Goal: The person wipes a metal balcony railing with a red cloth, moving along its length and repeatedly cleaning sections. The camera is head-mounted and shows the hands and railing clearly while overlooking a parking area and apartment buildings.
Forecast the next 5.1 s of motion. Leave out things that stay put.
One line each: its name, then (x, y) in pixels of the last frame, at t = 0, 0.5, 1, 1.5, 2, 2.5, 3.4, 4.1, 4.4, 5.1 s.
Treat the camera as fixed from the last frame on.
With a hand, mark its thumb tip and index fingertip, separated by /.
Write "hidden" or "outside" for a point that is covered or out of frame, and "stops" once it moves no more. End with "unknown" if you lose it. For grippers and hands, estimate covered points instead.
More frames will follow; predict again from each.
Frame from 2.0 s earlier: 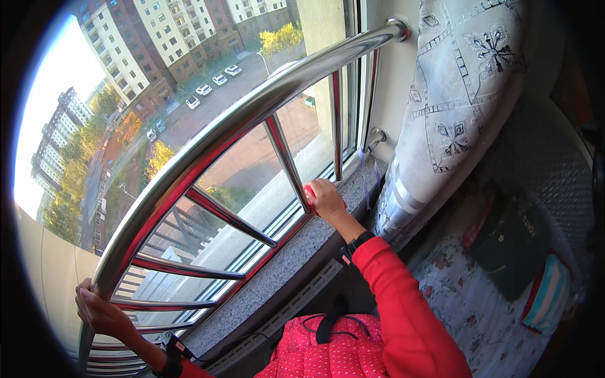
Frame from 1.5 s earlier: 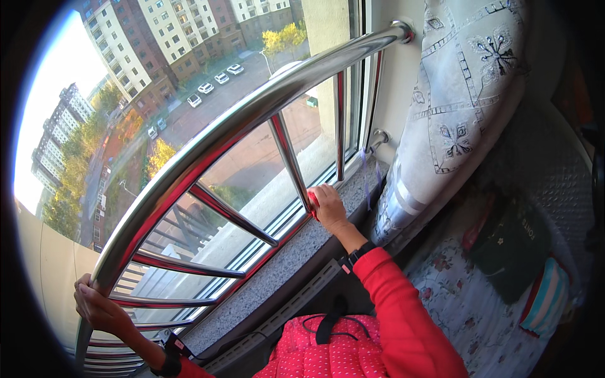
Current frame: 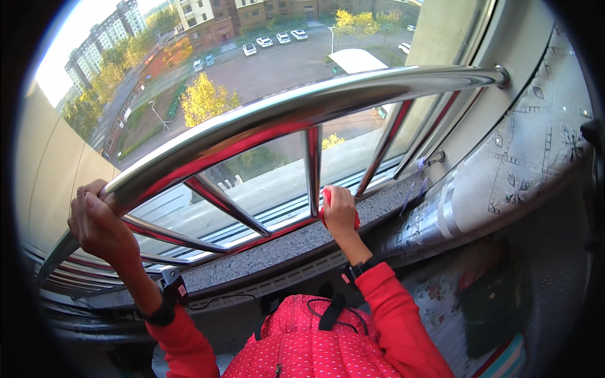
red cloth: (327, 203) (328, 230) (292, 240) (282, 261) (252, 229) (257, 223) (213, 252) (172, 244) (183, 230) (176, 224)
left hand: (89, 198)/(104, 191) (89, 197)/(108, 190) (90, 196)/(109, 191) (207, 262)/(185, 239) (261, 245)/(251, 221) (263, 234)/(257, 220) (213, 246)/(204, 236) (153, 243)/(138, 225) (188, 219)/(162, 215) (169, 212)/(148, 210)
right hand: (325, 196)/(326, 189) (329, 215)/(330, 206) (276, 224)/(273, 216) (279, 241)/(276, 233) (223, 270)/(208, 234) (165, 181)/(165, 137) (158, 177)/(177, 133) (157, 176)/(180, 136) (157, 173)/(179, 136) (162, 186)/(175, 138)

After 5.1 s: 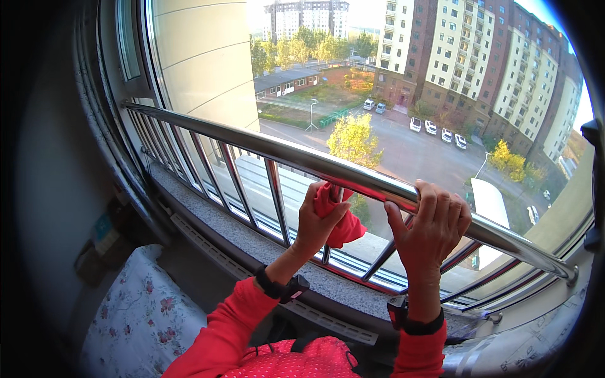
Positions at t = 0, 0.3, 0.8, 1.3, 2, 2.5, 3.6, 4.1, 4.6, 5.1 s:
red cloth: (340, 219) (331, 252) (349, 181) (251, 139) (280, 145) (264, 141) (257, 136) (234, 136) (243, 130) (198, 130)
left hand: (345, 209)/(330, 192) (342, 242)/(333, 235) (352, 201)/(346, 174) (257, 127)/(251, 123) (282, 138)/(275, 137) (266, 134)/(260, 132) (261, 130)/(255, 131) (236, 125)/(233, 122) (245, 133)/(241, 126) (196, 110)/(194, 109)
right hand: (388, 200)/(421, 187) (386, 201)/(423, 188) (410, 198)/(428, 195) (425, 198)/(434, 201) (408, 184)/(409, 192) (407, 181)/(408, 192) (413, 181)/(412, 191) (414, 184)/(414, 190) (425, 188)/(424, 194) (432, 183)/(439, 189)

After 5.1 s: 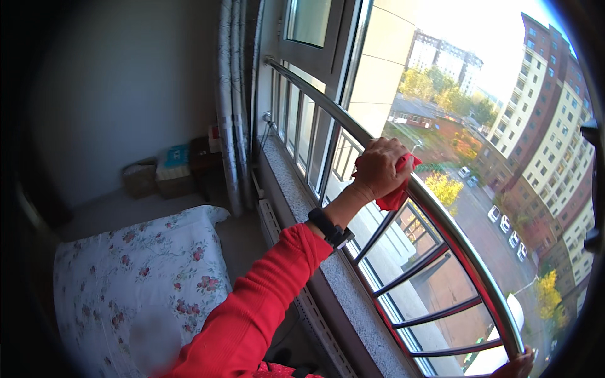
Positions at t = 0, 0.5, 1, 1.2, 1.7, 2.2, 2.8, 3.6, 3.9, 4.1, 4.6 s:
red cloth: (399, 184) (432, 204) (396, 173) (373, 150) (341, 125) (389, 159) (330, 114) (389, 154) (376, 148) (341, 125) (374, 143)
left hand: (411, 162)/(405, 155) (439, 200)/(434, 190) (407, 163)/(404, 152) (380, 137)/(377, 131) (348, 108)/(346, 106) (396, 154)/(394, 146) (337, 102)/(336, 99) (392, 159)/(392, 149) (381, 146)/(380, 140) (346, 114)/(346, 108) (379, 145)/(379, 137)
right hand: (529, 352)/(526, 353) (513, 316)/(514, 319) (506, 298)/(507, 301) (492, 273)/(496, 277) (491, 265)/(490, 273) (486, 264)/(490, 272) (496, 277)/(492, 281) (492, 280)/(484, 284) stops

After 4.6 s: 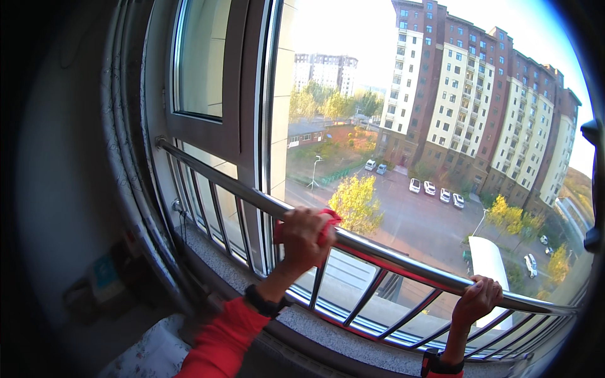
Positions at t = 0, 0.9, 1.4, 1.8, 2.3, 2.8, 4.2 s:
red cloth: (325, 227) (309, 230) (379, 248) (284, 219) (390, 251) (305, 228) (372, 272)
left hand: (331, 227)/(327, 218) (311, 215)/(311, 205) (380, 254)/(379, 240) (284, 202)/(283, 193) (392, 256)/(390, 243) (308, 214)/(304, 205) (364, 224)/(357, 230)
right hand: (482, 283)/(474, 285) (483, 282)/(475, 281) (482, 284)/(475, 280) (482, 284)/(475, 279) (482, 283)/(473, 281) (483, 283)/(474, 282) (386, 268)/(395, 255)

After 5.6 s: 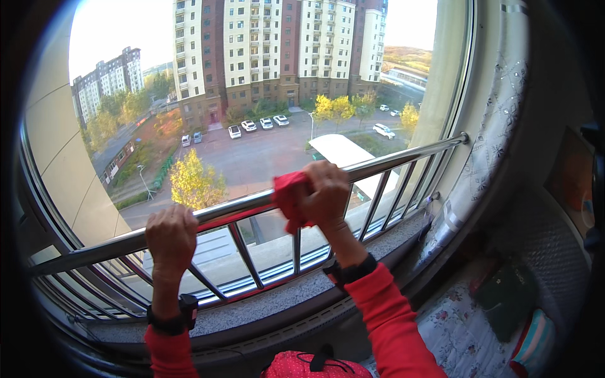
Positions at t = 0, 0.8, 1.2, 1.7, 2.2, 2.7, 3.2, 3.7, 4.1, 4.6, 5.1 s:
red cloth: (294, 198) (363, 174) (385, 165) (398, 161) (373, 171) (408, 159) (415, 159) (376, 172) (314, 194) (220, 194) (226, 214)
left hand: (186, 211)/(182, 221) (184, 209)/(183, 211) (178, 211)/(175, 215) (174, 213)/(174, 220) (174, 213)/(176, 218) (163, 219)/(164, 224) (167, 218)/(170, 225) (189, 213)/(189, 221) (200, 211)/(197, 216) (239, 232)/(214, 190) (237, 225)/(227, 200)
right hand: (296, 177)/(307, 177) (367, 153)/(373, 153) (391, 146)/(395, 145) (404, 141)/(408, 143) (377, 153)/(382, 153) (413, 142)/(416, 141) (420, 141)/(422, 142) (382, 153)/(384, 153) (317, 172)/(322, 169) (216, 193)/(209, 187) (289, 181)/(287, 184)

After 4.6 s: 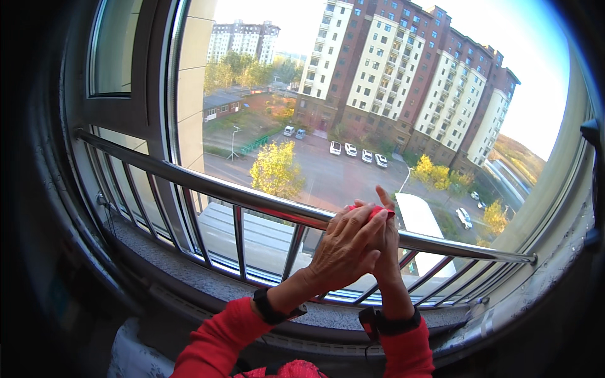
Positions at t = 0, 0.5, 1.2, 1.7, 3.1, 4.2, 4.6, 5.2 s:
red cloth: (376, 214) (362, 229) (169, 177) (222, 193) (242, 206) (363, 246) (341, 230) (455, 254)
left hand: (376, 251)/(381, 210) (362, 242)/(374, 221) (163, 164)/(167, 152) (231, 189)/(223, 171) (236, 187)/(242, 179) (368, 219)/(364, 198) (326, 190)/(330, 182) (394, 249)/(386, 232)
right hand: (372, 211)/(362, 201) (414, 230)/(410, 231) (422, 225)/(415, 235) (421, 226)/(414, 234) (419, 228)/(413, 234) (378, 231)/(369, 209) (338, 225)/(349, 216) (458, 245)/(459, 239)

